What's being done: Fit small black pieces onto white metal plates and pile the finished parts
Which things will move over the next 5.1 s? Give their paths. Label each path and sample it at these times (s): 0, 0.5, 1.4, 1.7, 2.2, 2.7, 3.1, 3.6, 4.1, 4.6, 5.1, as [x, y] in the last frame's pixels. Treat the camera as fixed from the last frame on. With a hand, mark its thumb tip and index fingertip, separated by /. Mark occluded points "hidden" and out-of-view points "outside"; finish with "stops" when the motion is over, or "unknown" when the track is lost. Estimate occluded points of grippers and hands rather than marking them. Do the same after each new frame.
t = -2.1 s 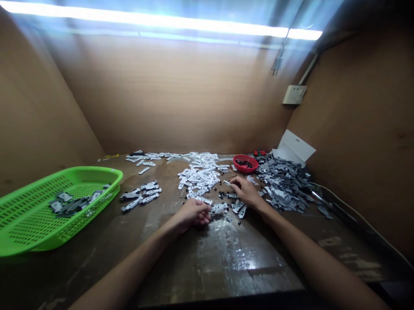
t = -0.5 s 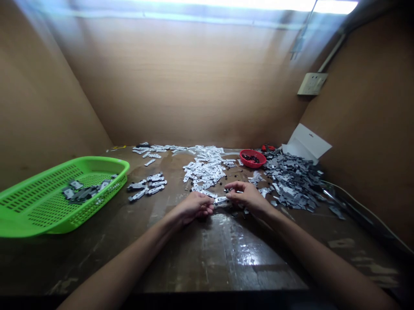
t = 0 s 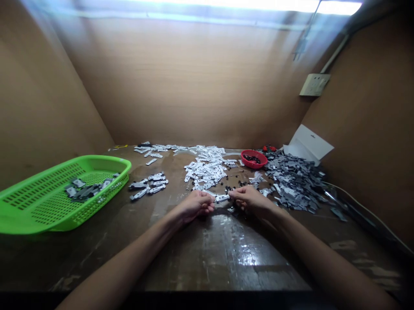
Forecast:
grey toy car base plate: [221, 201] [221, 201] [218, 200] [203, 189] hidden hidden hidden hidden hidden hidden hidden
white metal plate: [222, 198] [221, 197] [218, 197] [204, 187] hidden hidden hidden hidden hidden hidden hidden
left hand: [217, 199]/[215, 203] [217, 197]/[215, 202] [223, 198]/[222, 200] [205, 181]/[204, 183] [173, 170]/[178, 168] [204, 178]/[206, 177] [207, 179]/[208, 178] [210, 183]/[211, 181] [217, 194]/[217, 194] stops
right hand: [231, 194]/[231, 201] [230, 193]/[233, 202] [224, 196]/[228, 201] [236, 182]/[232, 181] [248, 184]/[247, 183] [248, 180]/[247, 176] [250, 178]/[251, 174] [289, 163]/[286, 163] [230, 188]/[224, 185] [231, 186]/[229, 185] [228, 190]/[228, 190]

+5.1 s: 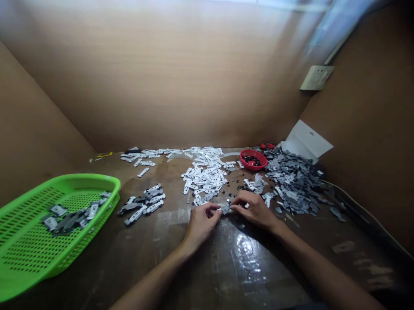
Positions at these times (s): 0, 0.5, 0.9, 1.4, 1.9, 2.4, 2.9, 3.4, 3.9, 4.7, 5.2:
left hand: [221, 211]/[221, 207] [221, 211]/[222, 209] [221, 210]/[222, 212] [222, 211]/[223, 211] [220, 209]/[219, 214] stops
right hand: [234, 206]/[234, 205] [233, 211]/[233, 209] [234, 213]/[232, 212] [237, 202]/[239, 212] [235, 202]/[238, 210] [225, 193]/[224, 191] [237, 196]/[234, 195] [223, 215]/[222, 212] [224, 216]/[221, 213] [248, 184]/[247, 184] [245, 187]/[244, 185]

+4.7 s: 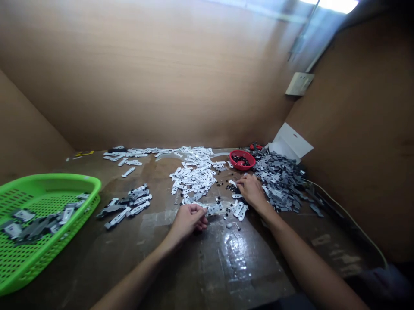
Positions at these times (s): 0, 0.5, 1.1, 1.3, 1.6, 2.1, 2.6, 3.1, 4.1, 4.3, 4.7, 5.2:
grey toy car base plate: [215, 209] [214, 208] [213, 209] [213, 208] [214, 211] [213, 211] [212, 208] [213, 209] [208, 204] stops
white metal plate: hidden hidden [234, 183] [227, 191] [215, 207] [213, 207] [213, 205] [213, 206] hidden hidden hidden hidden
left hand: [209, 209]/[206, 215] [208, 208]/[205, 215] [208, 208]/[206, 215] [208, 208]/[207, 215] [209, 208]/[207, 215] [208, 208]/[207, 216] [206, 206]/[206, 213] [206, 207]/[205, 213] [202, 203]/[200, 211] [204, 206]/[203, 213] stops
right hand: [237, 184]/[236, 184] [234, 187]/[233, 185] [236, 184]/[237, 184] [233, 188]/[231, 185] [223, 201]/[221, 201] [220, 202]/[220, 202] [222, 200]/[219, 198] [223, 200]/[225, 205] [223, 206]/[220, 207] [223, 202]/[221, 203] [219, 206]/[216, 206] [220, 204]/[217, 204]

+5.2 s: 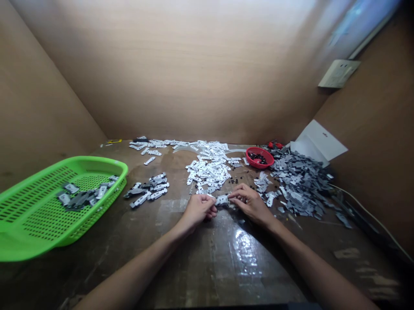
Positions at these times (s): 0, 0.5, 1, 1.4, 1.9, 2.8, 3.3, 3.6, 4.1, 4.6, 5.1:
grey toy car base plate: [222, 200] [220, 194] [225, 203] [225, 205] [224, 206] [225, 206] [224, 205] [223, 207] [224, 210] [222, 209] [212, 193]
white metal plate: hidden [221, 205] [228, 198] [226, 203] [225, 203] [225, 203] [224, 201] [223, 205] [224, 208] [222, 206] [213, 192]
left hand: [218, 199]/[216, 205] [214, 194]/[212, 202] [220, 202]/[217, 209] [222, 203]/[218, 211] [222, 203]/[218, 210] [222, 201]/[219, 208] [221, 200]/[218, 203] [226, 206]/[224, 205] [228, 208]/[227, 207] [227, 207]/[225, 206] [215, 194]/[214, 192]
right hand: [234, 198]/[231, 198] [232, 208]/[229, 205] [238, 196]/[234, 196] [235, 201]/[231, 202] [234, 200]/[232, 198] [235, 201]/[236, 207] [232, 200]/[235, 207] [233, 197]/[230, 207] [229, 202]/[230, 208] [228, 205]/[231, 210] [254, 184]/[254, 186]

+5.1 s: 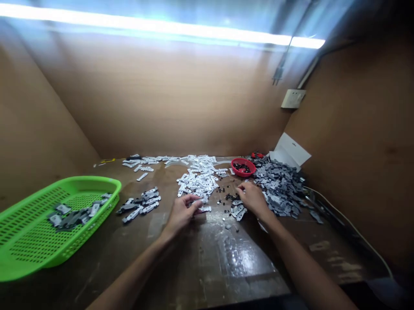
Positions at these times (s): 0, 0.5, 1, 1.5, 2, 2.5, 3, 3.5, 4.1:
grey toy car base plate: [199, 201] [176, 207] [151, 214] stops
white metal plate: [200, 200] [176, 206] [150, 212] stops
grey toy car base plate: hidden hidden [203, 204] [210, 213] [213, 217] [213, 218] [210, 216] [211, 214] [212, 218]
left hand: [201, 201]/[201, 200] [178, 201]/[178, 198] [204, 207]/[206, 213] [211, 215]/[210, 220] [213, 220]/[214, 224] [212, 220]/[213, 225] [210, 218]/[211, 222] stops
right hand: [236, 191]/[237, 193] [235, 191]/[236, 192] [222, 198]/[220, 197] [221, 199]/[218, 199] [221, 201]/[217, 202] [220, 206]/[217, 204] [219, 215]/[216, 215] [218, 206]/[219, 211] [218, 213]/[221, 218]

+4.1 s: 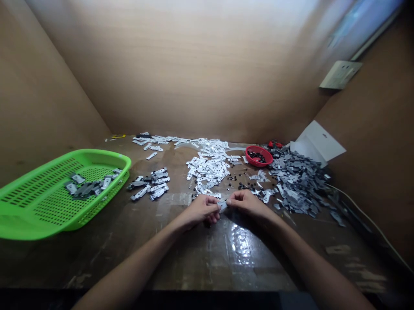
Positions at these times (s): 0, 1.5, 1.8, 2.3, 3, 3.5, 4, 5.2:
grey toy car base plate: [223, 206] [225, 201] [225, 201] [224, 202] [218, 202] [220, 201] [228, 218] [223, 203]
left hand: [223, 206]/[223, 209] [221, 201]/[216, 205] [222, 201]/[216, 205] [219, 201]/[215, 206] [217, 202]/[218, 208] [218, 203]/[217, 208] [223, 215]/[220, 220] [219, 201]/[216, 207]
right hand: [229, 202]/[231, 206] [250, 183]/[248, 183] [250, 185]/[248, 185] [246, 182]/[244, 181] [225, 204]/[220, 203] [228, 199]/[224, 195] [222, 198]/[217, 194] [233, 193]/[230, 195]

